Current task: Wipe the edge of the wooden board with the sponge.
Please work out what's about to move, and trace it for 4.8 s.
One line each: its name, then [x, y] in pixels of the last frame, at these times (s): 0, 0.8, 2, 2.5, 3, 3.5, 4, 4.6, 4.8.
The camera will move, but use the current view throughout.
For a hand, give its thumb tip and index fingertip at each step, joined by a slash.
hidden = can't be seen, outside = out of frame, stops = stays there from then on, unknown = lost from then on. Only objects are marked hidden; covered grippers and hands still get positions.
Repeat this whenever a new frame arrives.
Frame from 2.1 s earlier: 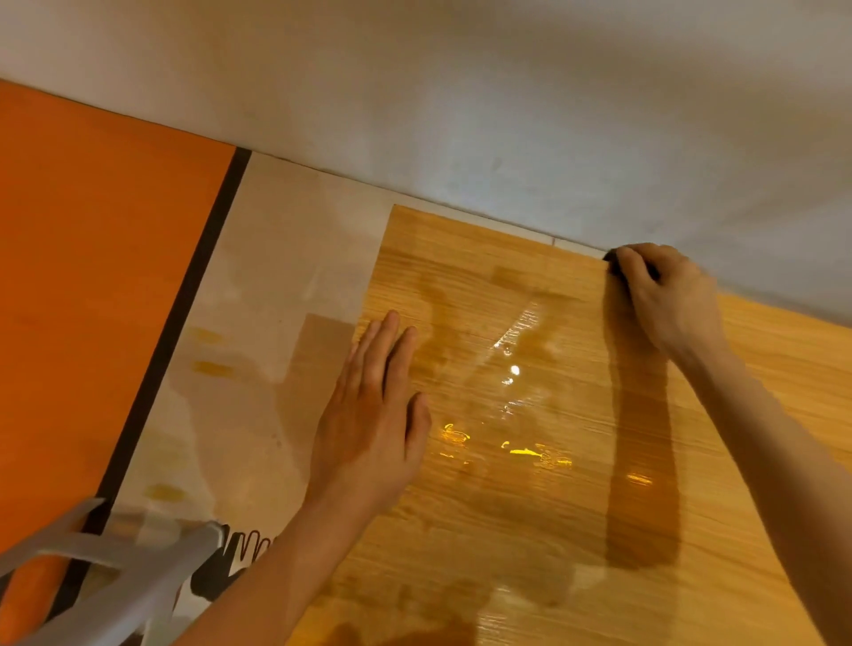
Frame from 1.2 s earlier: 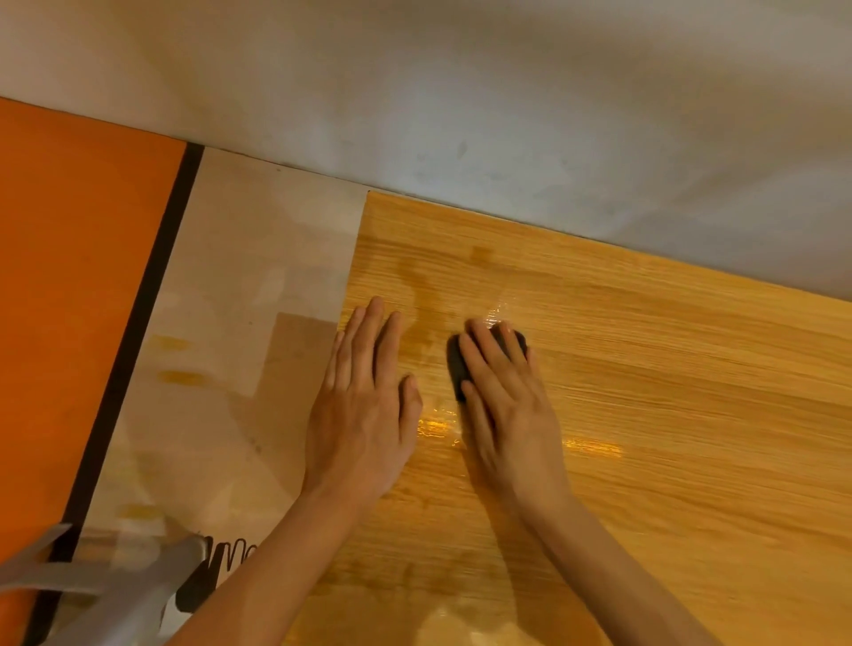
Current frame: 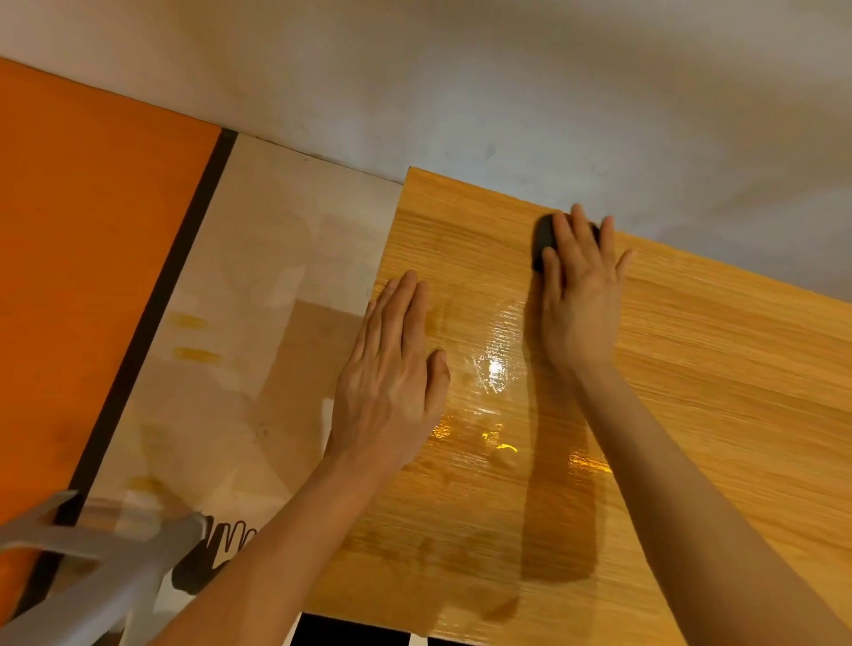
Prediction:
dark gray sponge: [568, 244] [459, 214] [380, 298] [370, 316] [372, 302] [415, 265] [460, 240] [441, 384] [492, 306]
left hand: [432, 345]/[412, 282] [425, 417]/[384, 363] [436, 411]/[385, 360] [436, 411]/[385, 360] [397, 473]/[339, 426] stops
right hand: [552, 250]/[560, 215] [454, 229]/[435, 192] [366, 308]/[345, 303] [345, 317]/[351, 325] [376, 321]/[352, 294] [422, 281]/[393, 247] [458, 248]/[447, 213] [439, 398]/[423, 357] [489, 313]/[474, 279]

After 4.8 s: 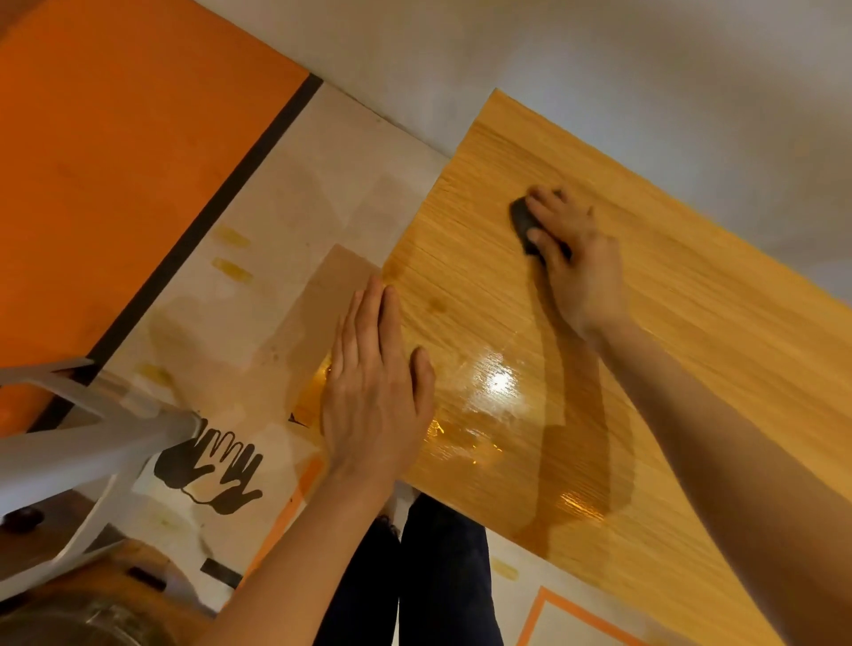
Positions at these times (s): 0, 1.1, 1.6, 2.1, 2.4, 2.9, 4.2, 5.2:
dark gray sponge: [541, 226] [574, 252] [490, 290] [432, 303] [514, 398] [433, 222] [347, 369] [398, 435]
left hand: [413, 345]/[378, 290] [414, 341]/[381, 289] [419, 341]/[379, 289] [365, 393]/[308, 352] [357, 402]/[305, 367] [355, 398]/[304, 361] [359, 452]/[293, 424] [354, 479]/[308, 433]
right hand: [537, 230]/[530, 198] [569, 265]/[554, 233] [485, 310]/[463, 279] [429, 324]/[401, 295] [523, 424]/[484, 397] [435, 230]/[411, 204] [354, 390]/[319, 366] [405, 465]/[366, 440]

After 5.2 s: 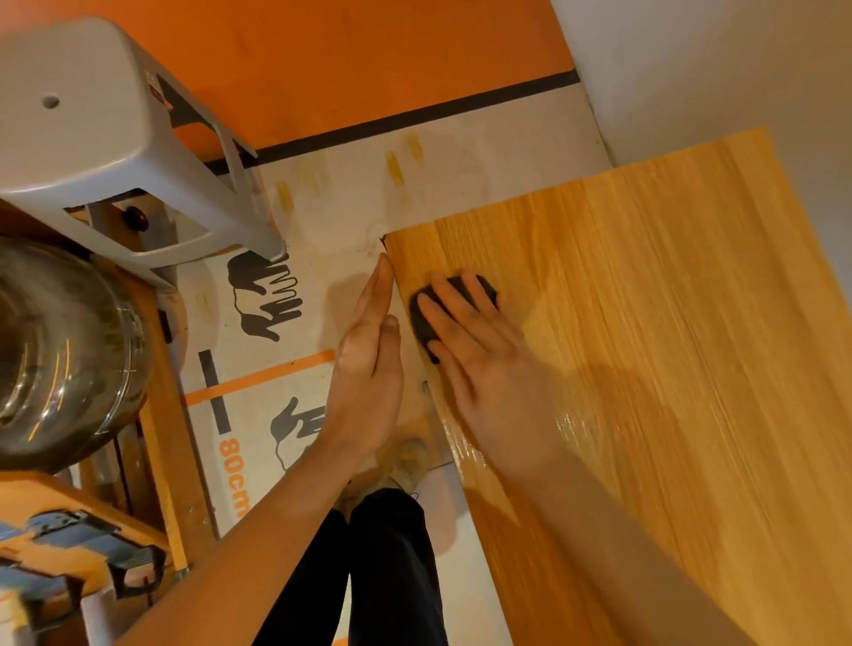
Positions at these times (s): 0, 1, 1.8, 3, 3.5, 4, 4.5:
dark gray sponge: [451, 314] [474, 444] [412, 290] [481, 486] [585, 599] [532, 477] [505, 423]
left hand: [391, 318]/[384, 262] [389, 316]/[393, 264] [341, 302]/[351, 263] [418, 472]/[428, 401] [518, 573]/[518, 518] [541, 489]/[545, 462] [498, 415]/[512, 361]
right hand: [436, 341]/[424, 297] [451, 464]/[463, 408] [404, 309]/[398, 260] [461, 518]/[462, 462] [542, 604]/[592, 551] [573, 620]/[621, 545] [500, 501]/[507, 449]

